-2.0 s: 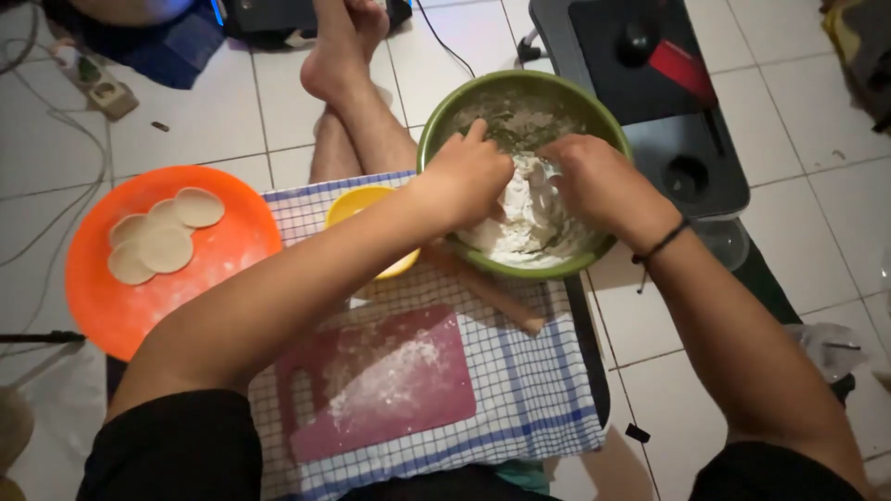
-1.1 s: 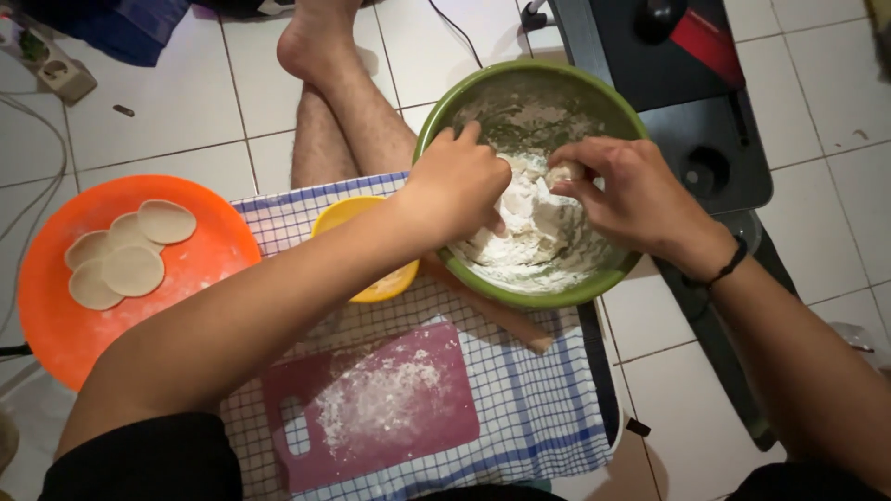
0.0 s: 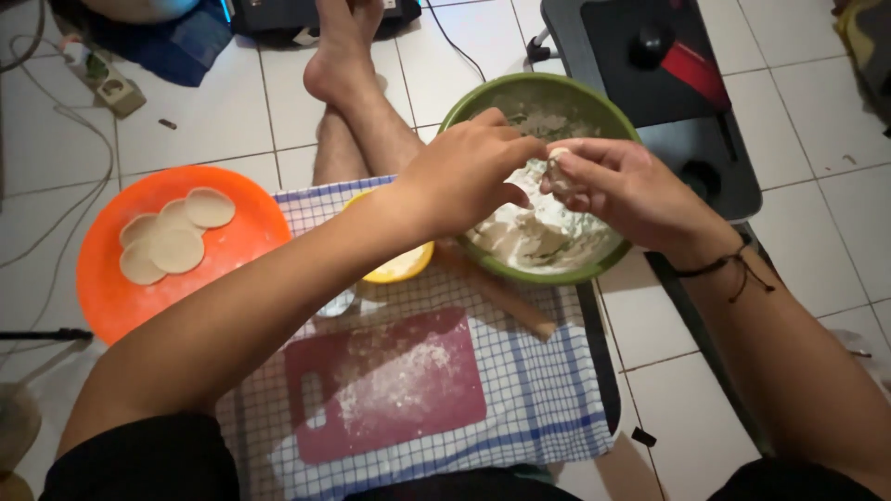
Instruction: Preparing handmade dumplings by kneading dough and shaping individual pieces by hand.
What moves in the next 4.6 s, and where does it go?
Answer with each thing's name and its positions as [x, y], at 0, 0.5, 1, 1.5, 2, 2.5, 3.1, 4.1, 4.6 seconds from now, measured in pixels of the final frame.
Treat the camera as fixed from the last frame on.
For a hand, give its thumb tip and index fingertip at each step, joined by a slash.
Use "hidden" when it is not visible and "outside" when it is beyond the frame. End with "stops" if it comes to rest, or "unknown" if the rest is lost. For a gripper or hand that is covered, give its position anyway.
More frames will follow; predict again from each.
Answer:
small piece of white dough: [560, 170] [543, 173] [342, 362] [345, 339] [350, 333] [362, 328] [357, 323] [355, 344] [355, 354]
left hand: [526, 207]/[528, 162] [393, 349]/[399, 323] [334, 364]/[343, 335] [345, 351]/[350, 327] [353, 342]/[352, 316] [365, 335]/[364, 312] [348, 320]/[349, 312] [353, 340]/[355, 329] [356, 341]/[358, 331]
right hand: [565, 158]/[542, 150] [517, 193]/[520, 151] [338, 372]/[326, 366] [347, 361]/[325, 318] [349, 363]/[331, 309] [361, 343]/[359, 322] [356, 350]/[355, 314] [340, 365]/[365, 374] [340, 376]/[378, 382]

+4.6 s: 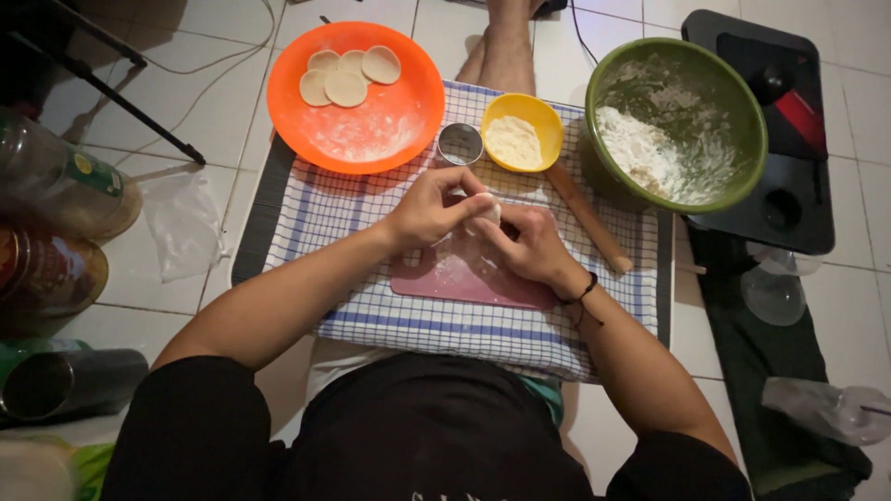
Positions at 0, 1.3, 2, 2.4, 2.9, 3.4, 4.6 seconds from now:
left hand: [492, 203]/[492, 199] [489, 203]/[489, 198] [493, 221]/[503, 196] [488, 217]/[500, 207] [491, 208]/[492, 207] stops

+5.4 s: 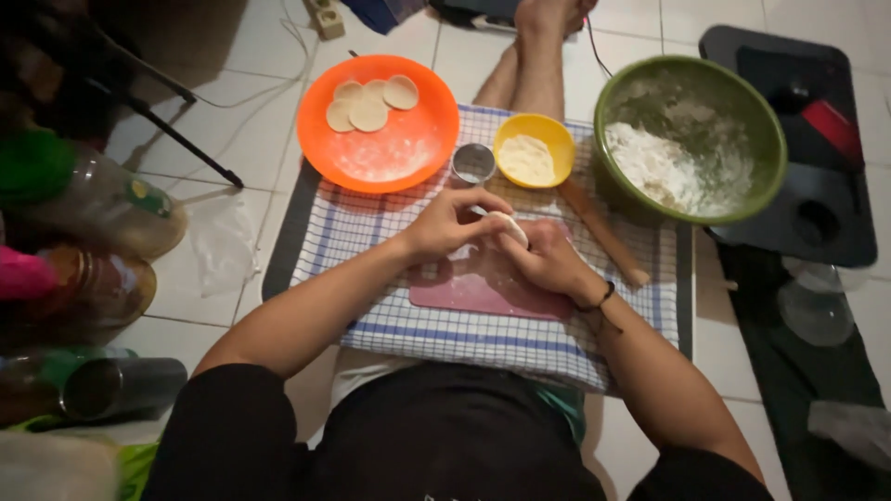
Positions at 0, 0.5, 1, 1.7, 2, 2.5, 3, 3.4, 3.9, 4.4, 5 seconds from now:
left hand: [503, 226]/[509, 210] [499, 220]/[502, 213] [497, 221]/[502, 214] [498, 227]/[496, 223] stops

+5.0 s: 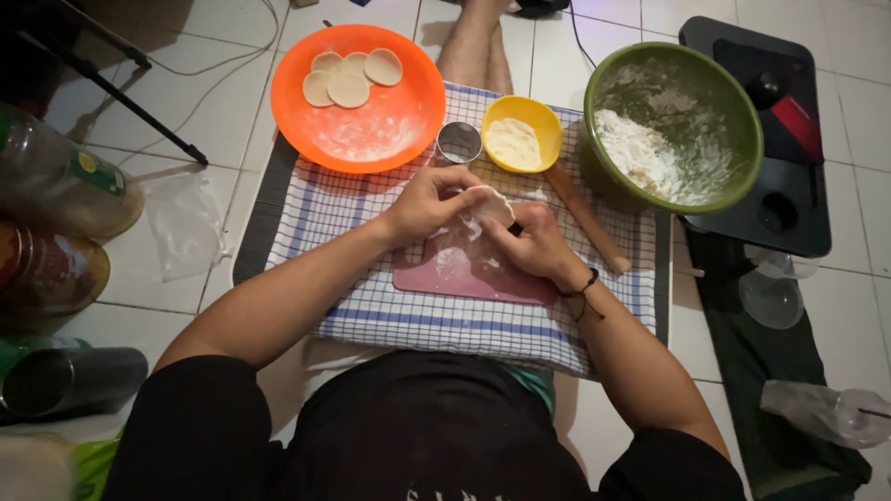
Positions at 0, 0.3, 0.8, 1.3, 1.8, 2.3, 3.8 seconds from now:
right hand: [479, 224]/[502, 248] [477, 219]/[505, 243] [477, 223]/[498, 240] [474, 224]/[493, 235] [476, 225]/[497, 240] [480, 225]/[497, 243] [477, 227]/[493, 195]

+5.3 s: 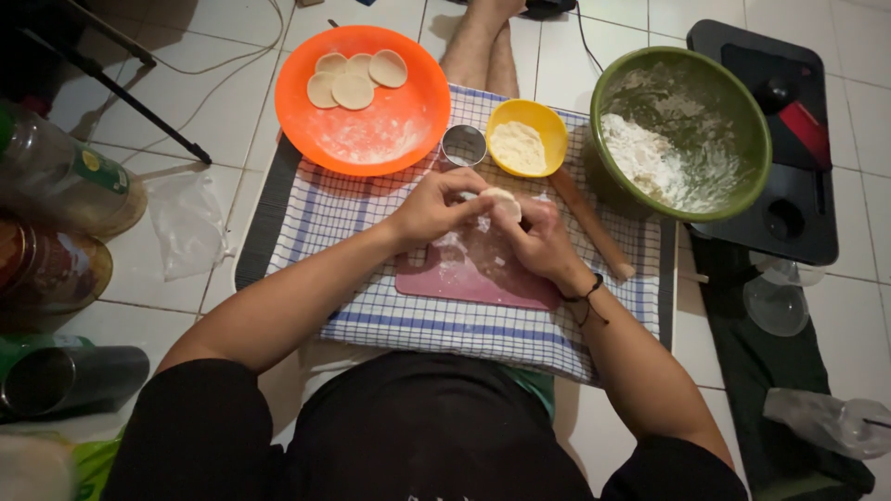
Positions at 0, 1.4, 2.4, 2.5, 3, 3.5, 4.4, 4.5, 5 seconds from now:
small piece of white dough: [501, 206] [500, 212] [498, 225] [495, 226] [500, 225] [497, 202] [494, 208] [501, 207] [498, 214]
left hand: [494, 203]/[498, 199] [495, 209]/[494, 204] [495, 218]/[500, 210] [492, 216]/[496, 210] [495, 209]/[502, 196] [487, 193]/[490, 182] [491, 206]/[495, 202] [487, 204]/[493, 201] [492, 214]/[493, 210]
right hand: [489, 211]/[507, 233] [482, 223]/[503, 239] [482, 239]/[503, 247] [481, 239]/[499, 249] [481, 230]/[507, 247] [493, 209]/[502, 239] [504, 211]/[518, 245] [482, 222]/[510, 243] [485, 225]/[506, 243]

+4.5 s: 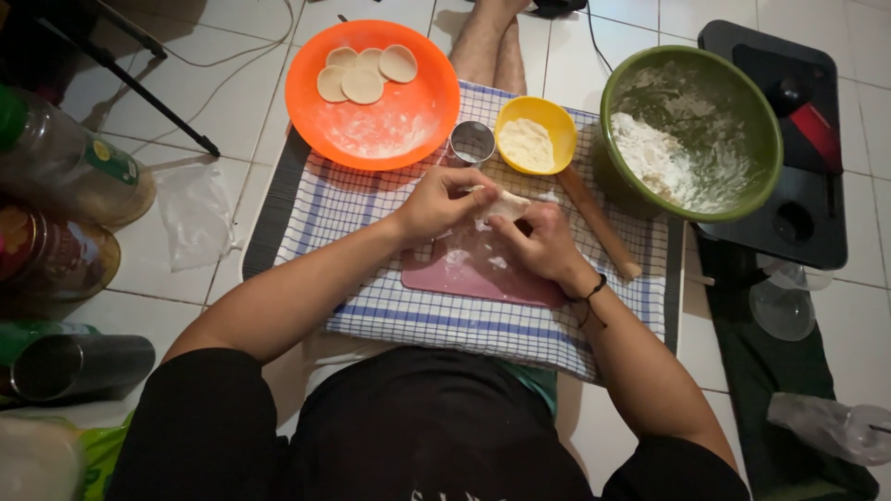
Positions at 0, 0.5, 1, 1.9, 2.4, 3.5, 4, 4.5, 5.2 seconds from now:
right hand: [487, 220]/[515, 241] [490, 223]/[511, 241] [490, 224]/[510, 241] [491, 214]/[506, 209] [494, 213]/[513, 230] [498, 207]/[510, 233] [494, 215]/[505, 242] [493, 217]/[507, 224] [493, 222]/[509, 237]

